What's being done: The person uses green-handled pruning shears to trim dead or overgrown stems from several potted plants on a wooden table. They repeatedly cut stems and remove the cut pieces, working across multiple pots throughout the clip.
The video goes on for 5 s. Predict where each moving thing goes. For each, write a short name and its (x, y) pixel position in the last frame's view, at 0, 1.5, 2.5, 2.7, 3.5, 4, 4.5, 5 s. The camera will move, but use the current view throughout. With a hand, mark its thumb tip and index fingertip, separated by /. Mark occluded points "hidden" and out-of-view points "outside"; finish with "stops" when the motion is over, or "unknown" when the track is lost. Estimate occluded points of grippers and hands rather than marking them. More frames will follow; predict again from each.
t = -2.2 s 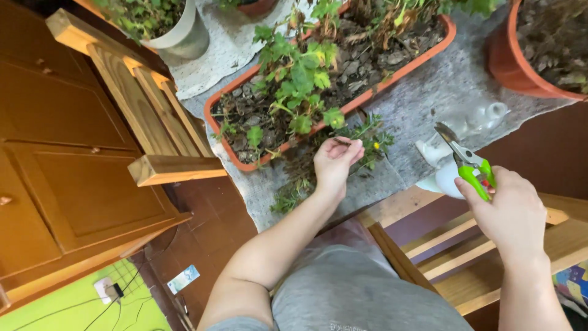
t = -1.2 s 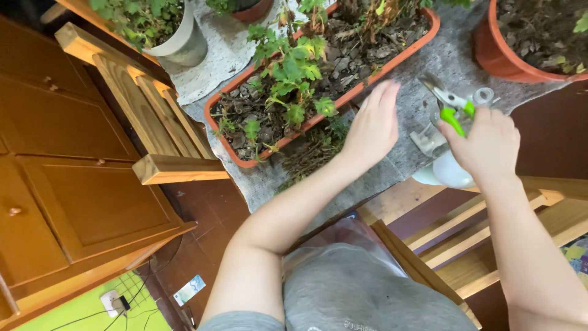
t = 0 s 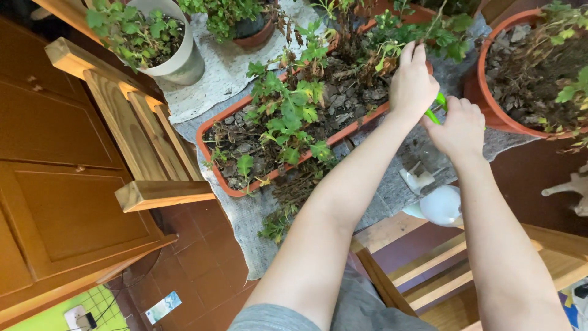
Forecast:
green-handled pruning shears: (435, 106) hidden (425, 230) (417, 227) (418, 115) (406, 104) (397, 96) (389, 100)
left hand: (427, 75)/(423, 47) (437, 91)/(436, 56) (294, 219)/(294, 206) (294, 218)/(292, 207) (390, 70)/(398, 19) (403, 25)/(397, 22) (403, 15)/(396, 12) (405, 16)/(394, 19)
right hand: (421, 116)/(446, 106) (445, 111)/(443, 121) (418, 249)/(436, 253) (411, 248)/(435, 234) (406, 136)/(441, 126) (398, 126)/(430, 114) (387, 115)/(424, 105) (382, 118)/(410, 117)

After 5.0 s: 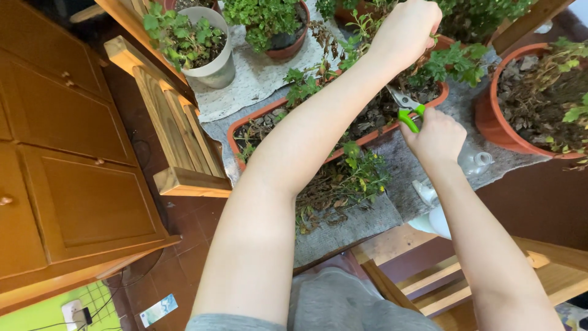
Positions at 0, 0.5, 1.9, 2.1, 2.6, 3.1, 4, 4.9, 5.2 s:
green-handled pruning shears: (408, 108) (415, 115) (445, 96) (431, 94) (437, 87) (439, 81) (450, 199) (465, 106) (428, 74)
left hand: (428, 34)/(420, 35) (425, 27)/(414, 27) (415, 26)/(411, 27) (420, 26)/(414, 25) (418, 28)/(415, 25) (418, 36)/(417, 25) (331, 191)/(328, 191) (348, 36)/(353, 44) outside
right hand: (400, 124)/(426, 124) (409, 134)/(437, 123) (432, 116)/(467, 114) (424, 116)/(459, 105) (428, 107)/(466, 98) (433, 105)/(469, 91) (443, 220)/(466, 205) (453, 131)/(487, 129) (419, 92)/(453, 91)

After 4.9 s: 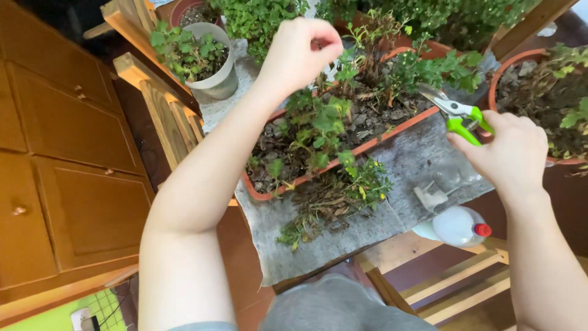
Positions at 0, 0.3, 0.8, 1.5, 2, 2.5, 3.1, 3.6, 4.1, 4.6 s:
green-handled pruning shears: (459, 113) (422, 82) (425, 77) (411, 78) (423, 87) (455, 165) (451, 133) (413, 82) (405, 76) (400, 74)
dried brown leafy stem: hidden hidden hidden hidden hidden (350, 65) (350, 65) (369, 59) (365, 60) (369, 66)
left hand: (338, 49)/(343, 57) (384, 7)/(374, 3) (389, 34)/(391, 22) (398, 32)/(396, 39) (419, 4)/(404, 9) (367, 173)/(373, 176) (360, 99)/(360, 115) (378, 44)/(366, 35) (359, 46)/(361, 40) (361, 44)/(369, 44)
right hand: (448, 139)/(482, 136) (413, 100)/(447, 98) (416, 95)/(450, 86) (403, 95)/(434, 86) (413, 108)/(451, 102) (444, 189)/(475, 170) (441, 153)/(473, 151) (409, 104)/(440, 91) (399, 96)/(431, 70) (397, 94)/(423, 70)

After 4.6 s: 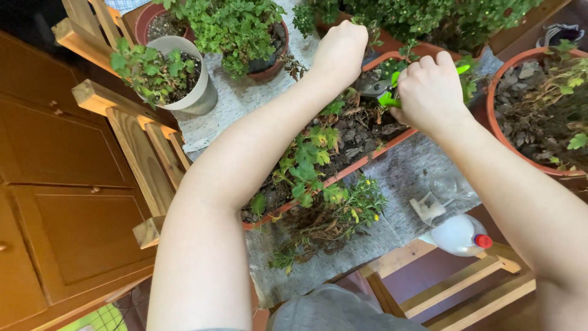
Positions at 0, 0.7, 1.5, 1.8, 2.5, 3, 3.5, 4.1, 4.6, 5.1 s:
green-handled pruning shears: (390, 90) (442, 163) (446, 250) (436, 199) (396, 95) (372, 97) (412, 129) (432, 193) (443, 232) (448, 235)
dried brown leafy stem: (354, 85) (390, 145) (334, 251) hidden hidden hidden hidden hidden hidden hidden
thin stem with dark withered leaves: (295, 66) (295, 66) (295, 66) (295, 66) (325, 57) (323, 58) hidden hidden hidden hidden
left hand: (344, 57)/(353, 58) (367, 126)/(375, 131) (325, 261)/(329, 254) (284, 97)/(284, 98) (323, 39)/(314, 49) (313, 35)/(315, 43) unknown
right hand: (388, 112)/(415, 85) (437, 193)/(476, 167) (440, 276)/(463, 247) (425, 224)/(460, 200) (393, 120)/(424, 87) (379, 93)/(387, 98) (407, 155)/(449, 129) (430, 215)/(465, 190) (434, 254)/(466, 230) (441, 259)/(471, 237)

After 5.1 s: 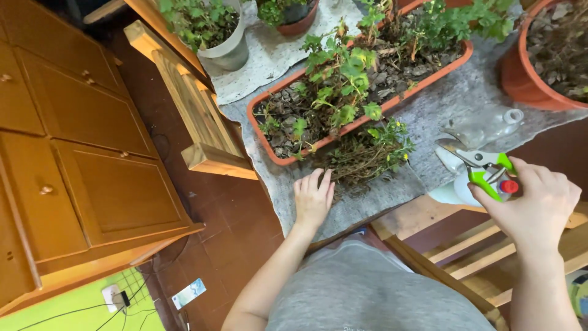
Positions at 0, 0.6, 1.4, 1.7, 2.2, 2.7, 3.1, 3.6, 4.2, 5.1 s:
green-handled pruning shears: (484, 164) (484, 148) (414, 79) (405, 89) (424, 73) (406, 93) (448, 104) (468, 140) (506, 52) (506, 33)
left hand: (333, 183)/(330, 171) (303, 133)/(301, 134) (331, 75)/(344, 82) (319, 79)/(333, 86) (318, 81)/(332, 84) (317, 78)/(341, 67) (300, 59)/(310, 35) (252, 117)/(249, 116) (272, 140)/(272, 137) (261, 127)/(256, 117)
right hand: (476, 187)/(508, 163) (480, 170)/(512, 145) (405, 104)/(432, 78) (401, 113)/(421, 82) (412, 98)/(435, 74) (405, 116)/(423, 93) (439, 131)/(464, 101) (456, 156)/(461, 146) (480, 61)/(484, 66) (482, 57)/(480, 46)

